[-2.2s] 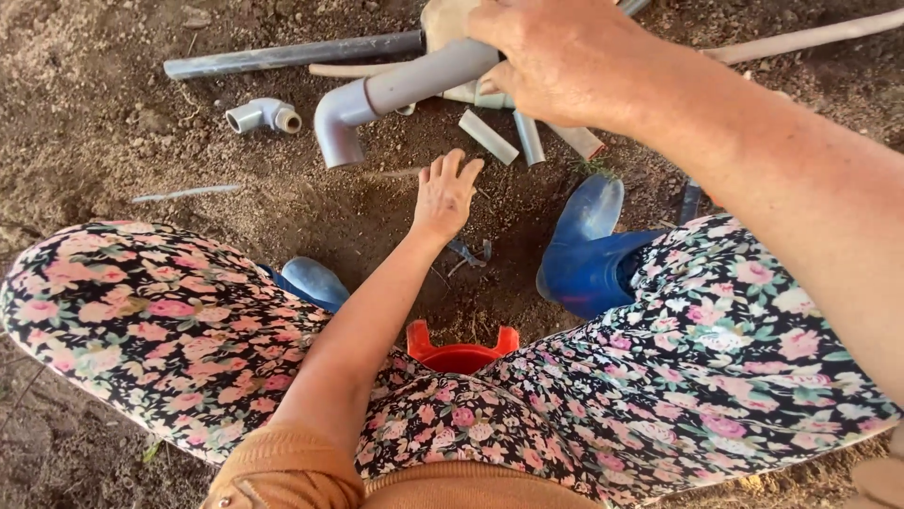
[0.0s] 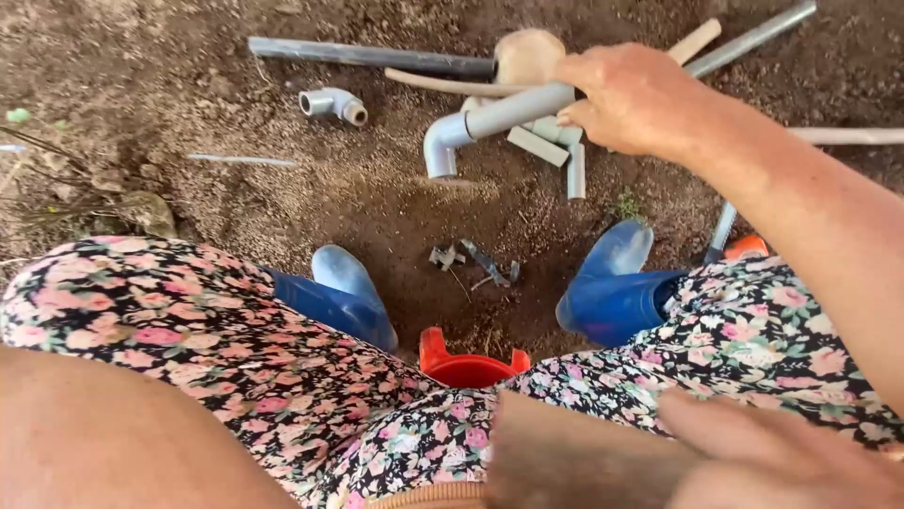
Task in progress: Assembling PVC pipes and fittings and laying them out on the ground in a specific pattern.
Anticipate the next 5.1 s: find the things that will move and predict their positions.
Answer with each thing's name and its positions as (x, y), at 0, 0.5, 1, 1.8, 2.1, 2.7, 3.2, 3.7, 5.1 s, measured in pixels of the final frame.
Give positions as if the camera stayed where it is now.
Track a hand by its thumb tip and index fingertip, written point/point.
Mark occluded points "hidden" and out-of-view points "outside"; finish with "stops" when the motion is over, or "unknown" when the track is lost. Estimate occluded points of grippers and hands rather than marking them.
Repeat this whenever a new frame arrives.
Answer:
gray PVC elbow with short pipe: (477, 123) (486, 101) (476, 131) (409, 118) (409, 118) (409, 118) (409, 118) (409, 118) (437, 157)
long dark pipe with pinkish extension: (798, 136) (795, 131) (735, 123) (743, 120) (734, 115) (733, 117) (724, 120) (731, 105) (745, 113)
rolled tan sandpaper: hidden outside (453, 99) (532, 85) (542, 80) (586, 46) (506, 34) (470, 142) (459, 192)
right hand: (556, 118)/(551, 93) (556, 107)/(558, 94) (515, 148)/(504, 114) (537, 178)/(510, 132) (523, 181)/(509, 146) (520, 181)/(513, 158) (534, 169)/(524, 139) (539, 168)/(523, 141) (543, 155)/(528, 125)

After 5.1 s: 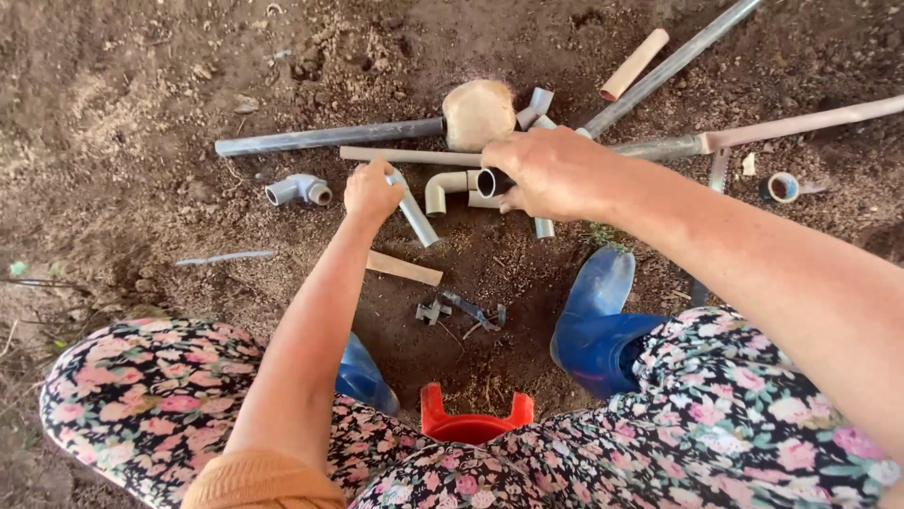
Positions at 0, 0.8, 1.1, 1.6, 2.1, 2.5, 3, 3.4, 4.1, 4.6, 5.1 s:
gray PVC elbow with short pipe: (410, 208) (371, 194) stops
long dark pipe with pinkish extension: (703, 143) (700, 140) (698, 147) (703, 153) (698, 146) (701, 145) (708, 152) (701, 155) (661, 143) (656, 144) (684, 147)
cream PVC elbow with short pipe: (448, 184) (443, 204) (434, 254) (417, 249) (399, 215) (413, 209) (437, 216) (411, 192) (437, 211) (460, 214) (460, 214)
cream PVC reducer coupling: hidden (478, 190) (484, 203) (316, 137) (219, 97) (402, 142) (513, 198) (343, 138) (389, 170) (400, 157) (400, 157)
gray threaded PVC elbow: (298, 188) (298, 188) (298, 188) (298, 188) (298, 188) (298, 188) (298, 188) (298, 188) (298, 188) (298, 188) (319, 189)
left hand: (397, 184)/(392, 168) (430, 218)/(426, 201) (442, 246)/(444, 249) (435, 216)/(429, 209) (437, 193)/(407, 163) (446, 197)/(408, 156) (472, 209)/(442, 165) (450, 196)/(421, 168) (444, 211)/(440, 207) (319, 182)/(309, 151) (314, 205)/(305, 205)
right hand: (505, 202)/(488, 173) (507, 204)/(497, 176) (511, 199)/(498, 172) (509, 200)/(495, 172) (489, 201)/(474, 169) (484, 203)/(470, 171) (476, 211)/(478, 175) (499, 197)/(483, 167) (499, 202)/(477, 162) (516, 207)/(509, 183) (526, 200)/(512, 181)

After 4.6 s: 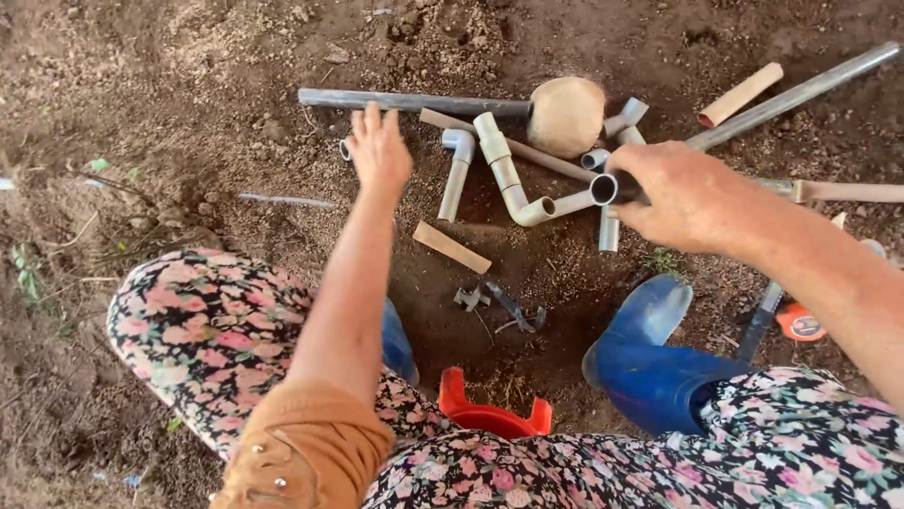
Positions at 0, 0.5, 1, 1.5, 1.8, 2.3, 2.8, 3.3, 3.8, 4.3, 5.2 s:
long dark pipe with pinkish extension: (795, 191) (825, 201) (845, 218) (842, 214) (844, 214) (847, 235) (847, 215) (834, 211) (849, 229) (846, 220) (831, 210)
gray threaded PVC elbow: (347, 148) (391, 151) (501, 162) (567, 204) (591, 226) (578, 223) (605, 222) (574, 214) (570, 216) (498, 177) (463, 196)
left hand: (393, 145)/(391, 111) (377, 166)/(368, 164) (496, 159)/(491, 133) (550, 192)/(533, 139) (572, 206)/(546, 154) (588, 213)/(564, 164) (582, 219)/(555, 135) (588, 205)/(554, 166) (590, 226)/(561, 147) (507, 190)/(483, 155) (466, 195)/(437, 185)
right hand: (615, 220)/(610, 194) (628, 215)/(613, 192) (611, 211)/(608, 190) (588, 210)/(596, 188) (583, 205)/(588, 182) (595, 209)/(595, 186) (613, 200)/(609, 182) (598, 223)/(605, 186) (603, 235)/(612, 195) (636, 202)/(620, 182) (637, 218)/(631, 188)

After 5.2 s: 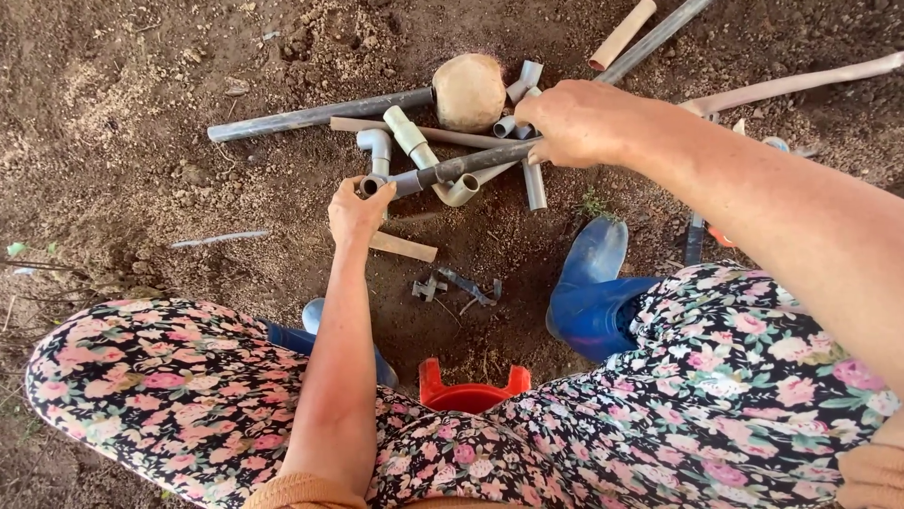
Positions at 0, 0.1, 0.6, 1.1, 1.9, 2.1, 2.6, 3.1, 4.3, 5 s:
long dark pipe with pinkish extension: (692, 109) (695, 109) (725, 142) (722, 138) (678, 109) (663, 115) (653, 113) (664, 113) (657, 109) (579, 85)
cream PVC elbow with short pipe: (455, 192) (455, 192) (455, 192) (455, 192) (455, 192) (455, 192) (455, 192) (433, 190) (321, 161) (254, 147)
gray threaded PVC elbow: (384, 185) (386, 187) (440, 169) (446, 164) (296, 149) (334, 156) (328, 181) stops
left hand: (390, 185)/(363, 183) (391, 184)/(367, 186) (452, 176)/(408, 175) (484, 168)/(457, 146) (287, 116)/(275, 120) (325, 125)/(315, 144) (367, 179)/(353, 173) (451, 208)/(435, 184) (296, 132)/(329, 147) (296, 157)/(331, 154)
right hand: (534, 161)/(526, 136) (535, 162)/(525, 135) (514, 194)/(494, 151) (510, 185)/(502, 163) (598, 84)/(597, 50) (581, 146)/(574, 108) (567, 157)/(565, 140) (564, 145)/(551, 122) (545, 160)/(536, 136) (420, 157)/(403, 131)

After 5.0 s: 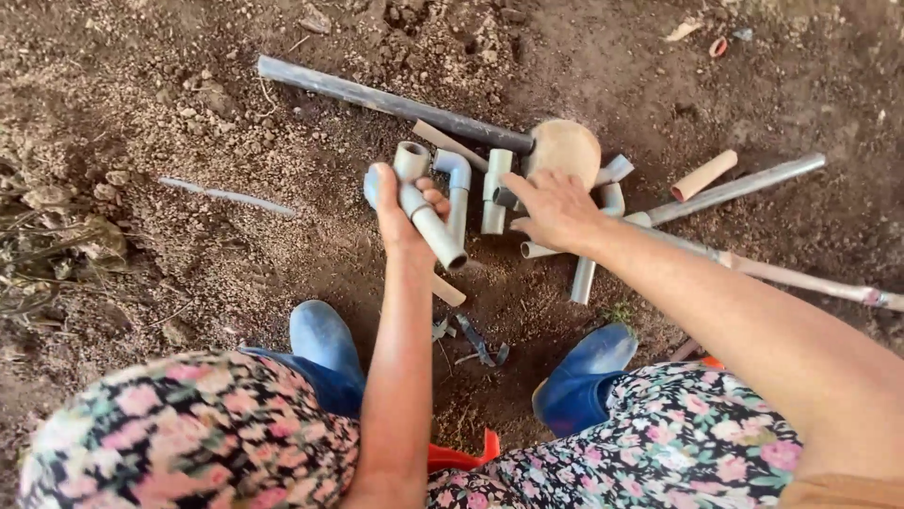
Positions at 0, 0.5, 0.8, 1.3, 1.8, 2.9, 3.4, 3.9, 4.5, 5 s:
long dark pipe with pinkish extension: (725, 259) (770, 252) (737, 240) (725, 248) (727, 253) (827, 332) (824, 347) (845, 370) (835, 346) (800, 333)
cream PVC elbow with short pipe: (424, 212) (428, 210) (440, 173) (416, 164) (423, 174) (719, 369) (759, 417) (825, 494) (715, 395) (575, 299)
left hand: (380, 163)/(418, 174) (432, 177)/(465, 194) (463, 190)/(468, 166) (452, 179)/(438, 168) (457, 186)/(444, 179) (584, 252)/(565, 226) (610, 280)/(596, 252) (640, 305)/(637, 283) (615, 285)/(598, 262) (536, 264)/(518, 238)
right hand: (514, 223)/(502, 184) (484, 192)/(450, 126) (489, 184)/(488, 159) (523, 234)/(520, 184) (533, 236)/(526, 203) (592, 258)/(578, 209) (564, 279)/(577, 245) (568, 293)/(566, 258) (615, 275)/(612, 256) (630, 271)/(631, 231)

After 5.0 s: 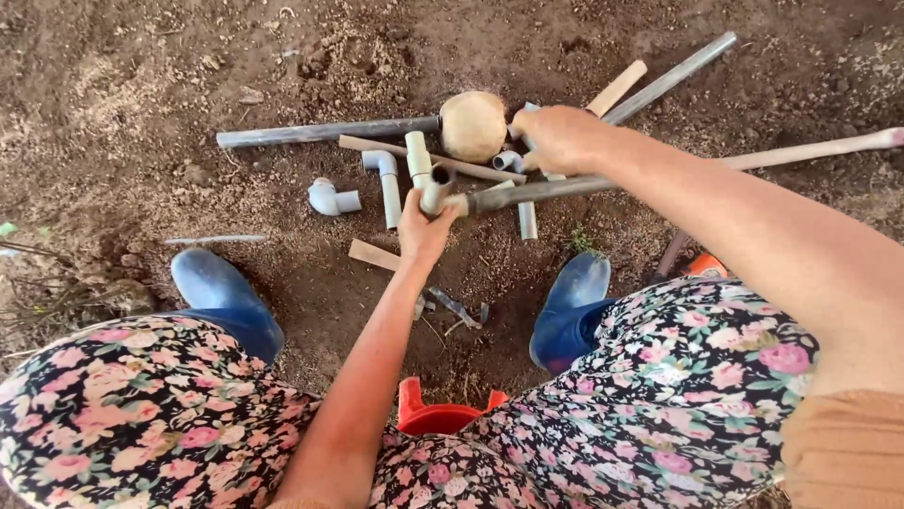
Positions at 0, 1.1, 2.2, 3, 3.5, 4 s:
long dark pipe with pinkish extension: (692, 167) (677, 158) (644, 171) stops
cream PVC elbow with short pipe: (438, 192) (418, 200) (433, 196) stops
short gray PVC pipe piece: (527, 219) (527, 219) (490, 162) (485, 167) (479, 163) (479, 163)
left hand: (457, 208)/(436, 192) (435, 199)/(425, 192) (447, 203)/(433, 190) stops
right hand: (526, 177)/(518, 148) (582, 253)/(577, 241) (476, 168)/(484, 153) (485, 187)/(486, 192) (498, 190)/(489, 183) (477, 208)/(475, 201)

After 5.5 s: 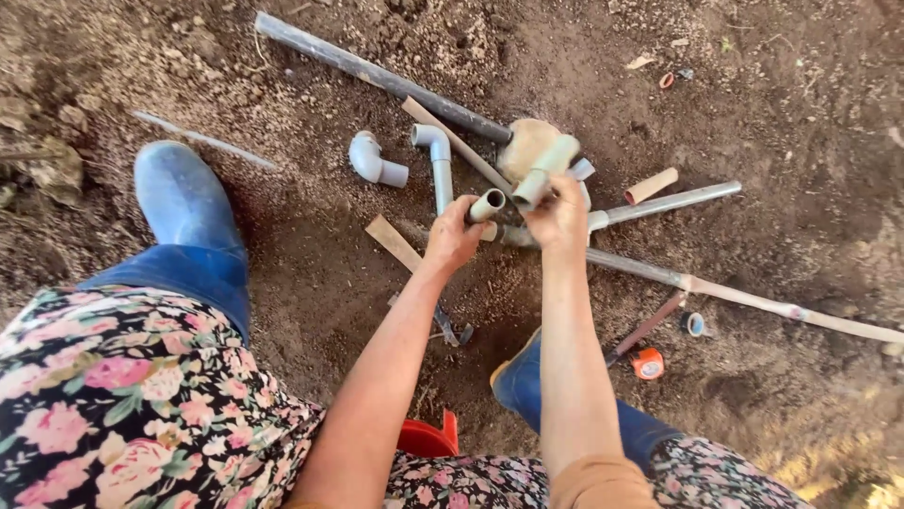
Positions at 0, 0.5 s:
cream PVC reducer coupling: (545, 171) (562, 210)
right hand: (544, 175)/(543, 172) (559, 199)/(582, 185)

